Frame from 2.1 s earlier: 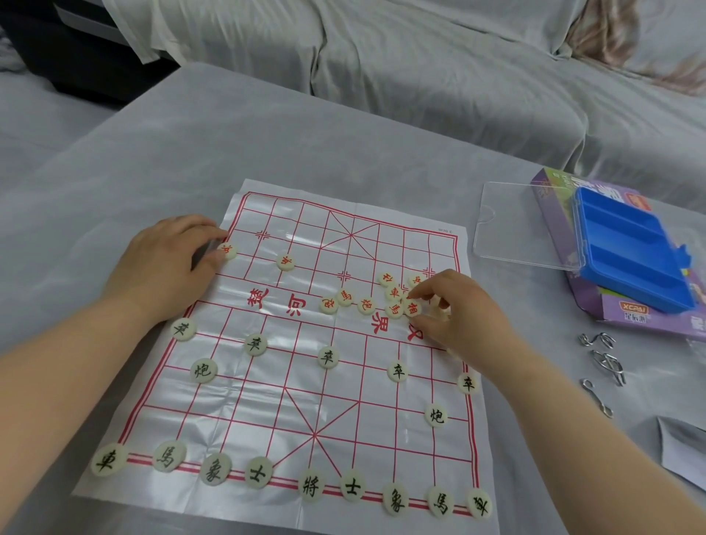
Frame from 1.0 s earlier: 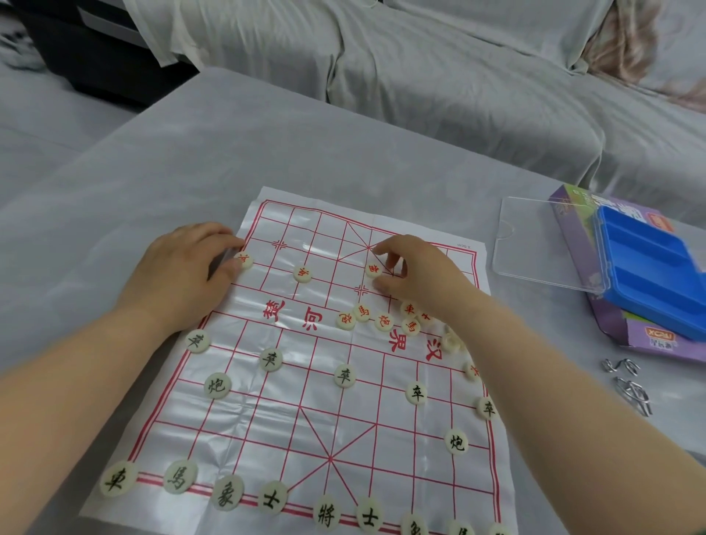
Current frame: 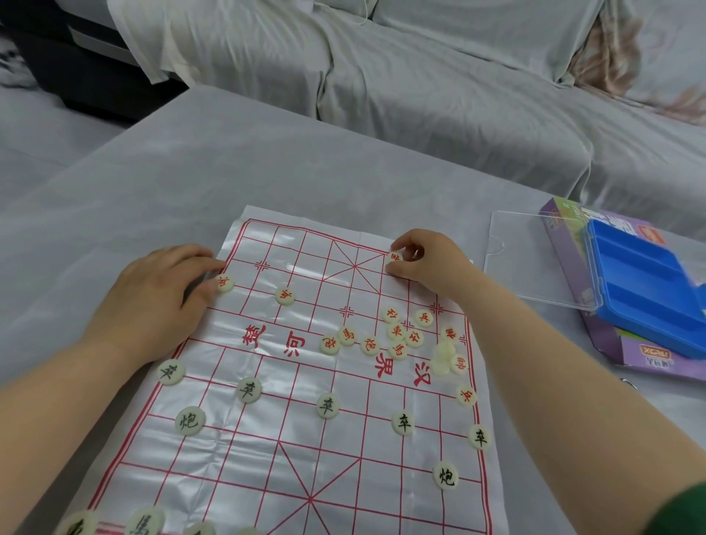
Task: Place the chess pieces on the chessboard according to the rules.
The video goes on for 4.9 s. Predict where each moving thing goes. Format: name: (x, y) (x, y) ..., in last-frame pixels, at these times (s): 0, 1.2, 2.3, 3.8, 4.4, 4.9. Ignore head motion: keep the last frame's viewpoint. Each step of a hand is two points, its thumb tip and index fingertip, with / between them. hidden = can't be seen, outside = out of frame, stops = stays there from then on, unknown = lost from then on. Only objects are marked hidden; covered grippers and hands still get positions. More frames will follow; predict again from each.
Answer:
round red elephant chess piece: (395, 258) (416, 259) stops
round red advisor chess piece: (415, 338) (415, 338) (414, 337) (387, 256) stops
round red horse chess piece: (398, 350) (398, 350) (398, 350) (399, 350) (395, 353) (418, 337)
left hand: (221, 272)/(219, 259) (218, 276)/(216, 261) (224, 274)/(218, 260) (225, 279)/(218, 259) (236, 276)/(219, 260) (228, 278)/(218, 261)
right hand: (384, 260)/(387, 246) (412, 259)/(409, 243) (403, 339)/(397, 319) (382, 353)/(388, 326) (386, 354)/(369, 325) (408, 341)/(403, 321)

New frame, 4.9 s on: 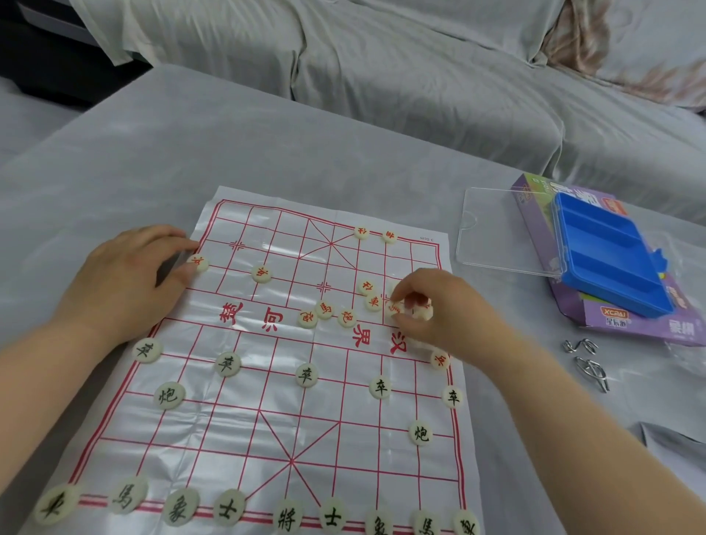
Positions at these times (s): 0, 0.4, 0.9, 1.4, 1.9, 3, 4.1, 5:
round red horse chess piece: (394, 308) (391, 307) (393, 313) (411, 243) stops
round red elephant chess piece: (425, 305) (425, 305) (425, 305) (425, 305) (425, 305) (427, 301) (306, 216) (307, 217)
right hand: (384, 312)/(379, 294) (383, 315)/(377, 294) (380, 312)/(374, 295) (402, 238)/(411, 231) (427, 263)/(425, 249) (418, 297)/(412, 282) (303, 216)/(297, 205) (301, 218)/(303, 208)

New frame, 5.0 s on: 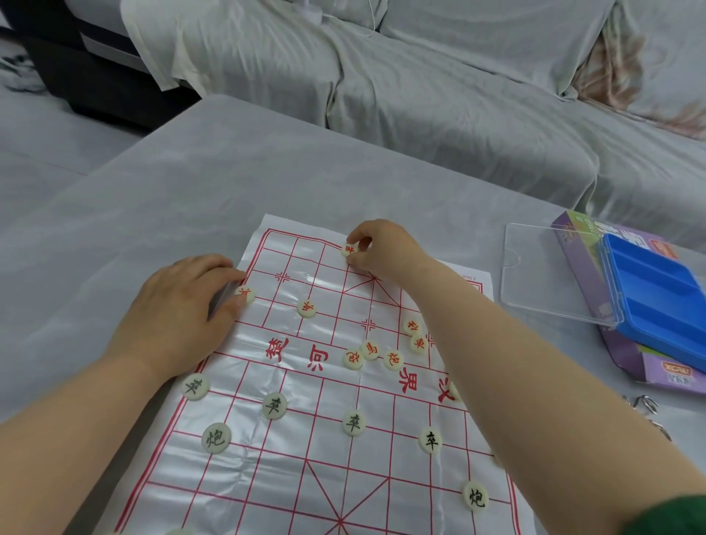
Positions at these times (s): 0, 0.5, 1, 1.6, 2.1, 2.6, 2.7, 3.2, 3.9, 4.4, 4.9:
round red elephant chess piece: (350, 249) (327, 243) stops
round red chariot chess piece: (418, 342) (418, 342) (418, 342) (418, 342) (420, 350) (424, 348) (427, 352) (427, 360) (463, 325) (486, 286) (485, 287)
right hand: (344, 250)/(345, 240) (321, 241)/(324, 234) (404, 260)/(389, 254) (424, 349)/(412, 323) (408, 347)/(409, 330) (405, 344)/(409, 324) (402, 345)/(411, 329) (410, 355)/(407, 334) (451, 322)/(446, 301) (477, 283)/(479, 272) (473, 299)/(471, 279)

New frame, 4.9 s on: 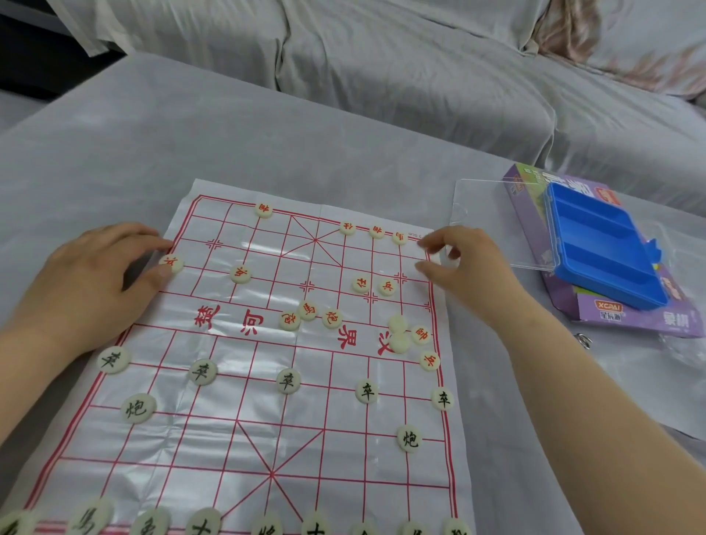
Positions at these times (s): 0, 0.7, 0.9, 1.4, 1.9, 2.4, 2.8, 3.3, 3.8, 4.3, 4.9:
round red chariot chess piece: (399, 342) (398, 339) (390, 340) (375, 349) (374, 348) (354, 263) (213, 191) (206, 198) stops
left hand: (176, 256)/(167, 240) (174, 258)/(167, 239) (176, 257)/(167, 238) (178, 259)/(166, 240) (177, 258)/(166, 237) (174, 258)/(165, 240) (164, 260)/(163, 253) (165, 259)/(163, 255) (174, 268)/(164, 248) (180, 273)/(168, 240) (178, 274)/(167, 242)
right hand: (413, 253)/(412, 233) (388, 349)/(393, 346) (380, 321)/(378, 325) (377, 332)/(361, 309) (354, 342)/(351, 317) (343, 263)/(329, 242) (216, 184)/(197, 176) (199, 198)/(207, 187) (240, 185)/(229, 170) (321, 320)/(315, 287) (327, 305)/(322, 283)

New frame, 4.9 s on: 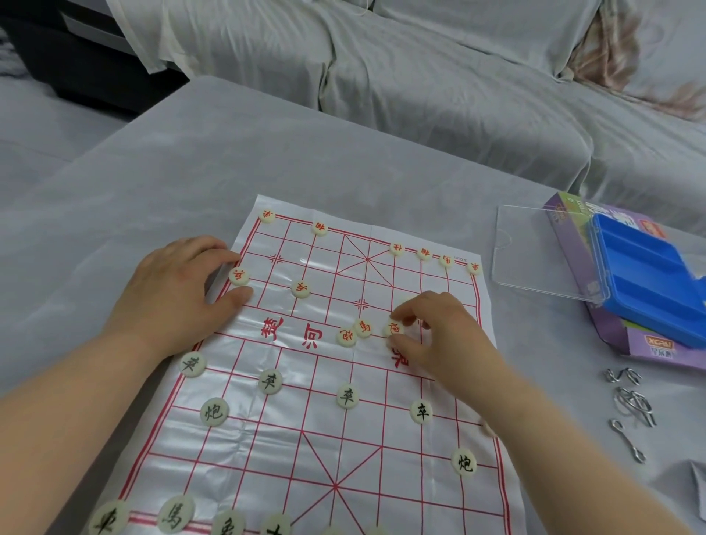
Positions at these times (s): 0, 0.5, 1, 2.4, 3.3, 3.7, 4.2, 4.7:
round red cannon chess piece: (394, 329) (365, 272) (283, 253) (276, 255) stops
round red horse chess piece: (363, 328) (363, 328) (363, 328) (363, 328) (363, 328) (368, 316) (306, 210) (292, 219)
right hand: (384, 324)/(377, 303) (347, 269)/(355, 259) (269, 252)/(282, 236) (273, 256)/(263, 236) (351, 329)/(344, 294) (359, 311)/(355, 291) (304, 208)/(295, 194) (288, 219)/(285, 192)

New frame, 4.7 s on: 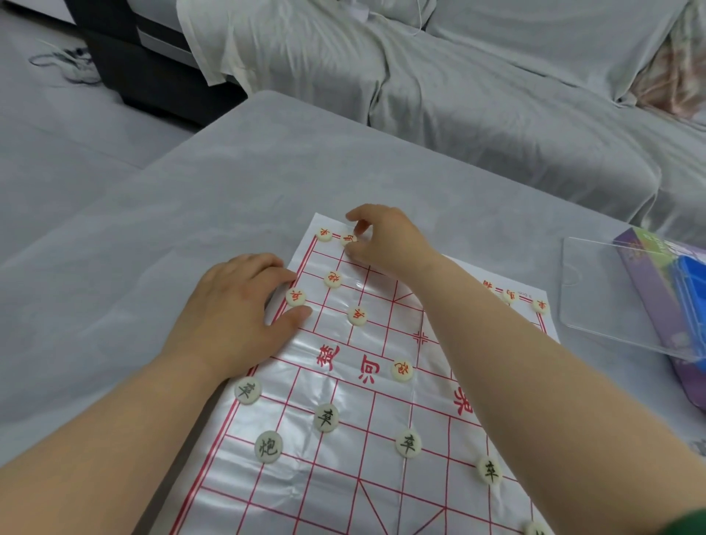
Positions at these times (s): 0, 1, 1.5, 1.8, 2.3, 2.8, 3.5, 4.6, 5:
round red cannon chess piece: (403, 371) (403, 371) (403, 371) (401, 369) (481, 351) (516, 337) (519, 339) hidden hidden
round red advisor chess piece: hidden hidden hidden (477, 345) (477, 345) (477, 345) (477, 345) (469, 316) (406, 257)
left hand: (309, 303)/(290, 281) (310, 302)/(292, 275) (313, 308)/(294, 273) (315, 307)/(292, 275) (323, 307)/(293, 272) (312, 313)/(290, 273) (320, 312)/(291, 273) (320, 309)/(291, 273) (316, 307)/(292, 275)
right hand: (346, 240)/(343, 211) (341, 236)/(343, 210) (406, 371)/(392, 336) (391, 364)/(377, 332) (476, 348)/(468, 323) (513, 335)/(511, 314) (511, 337)/(510, 309) (462, 311)/(452, 291) (405, 252)/(393, 240)

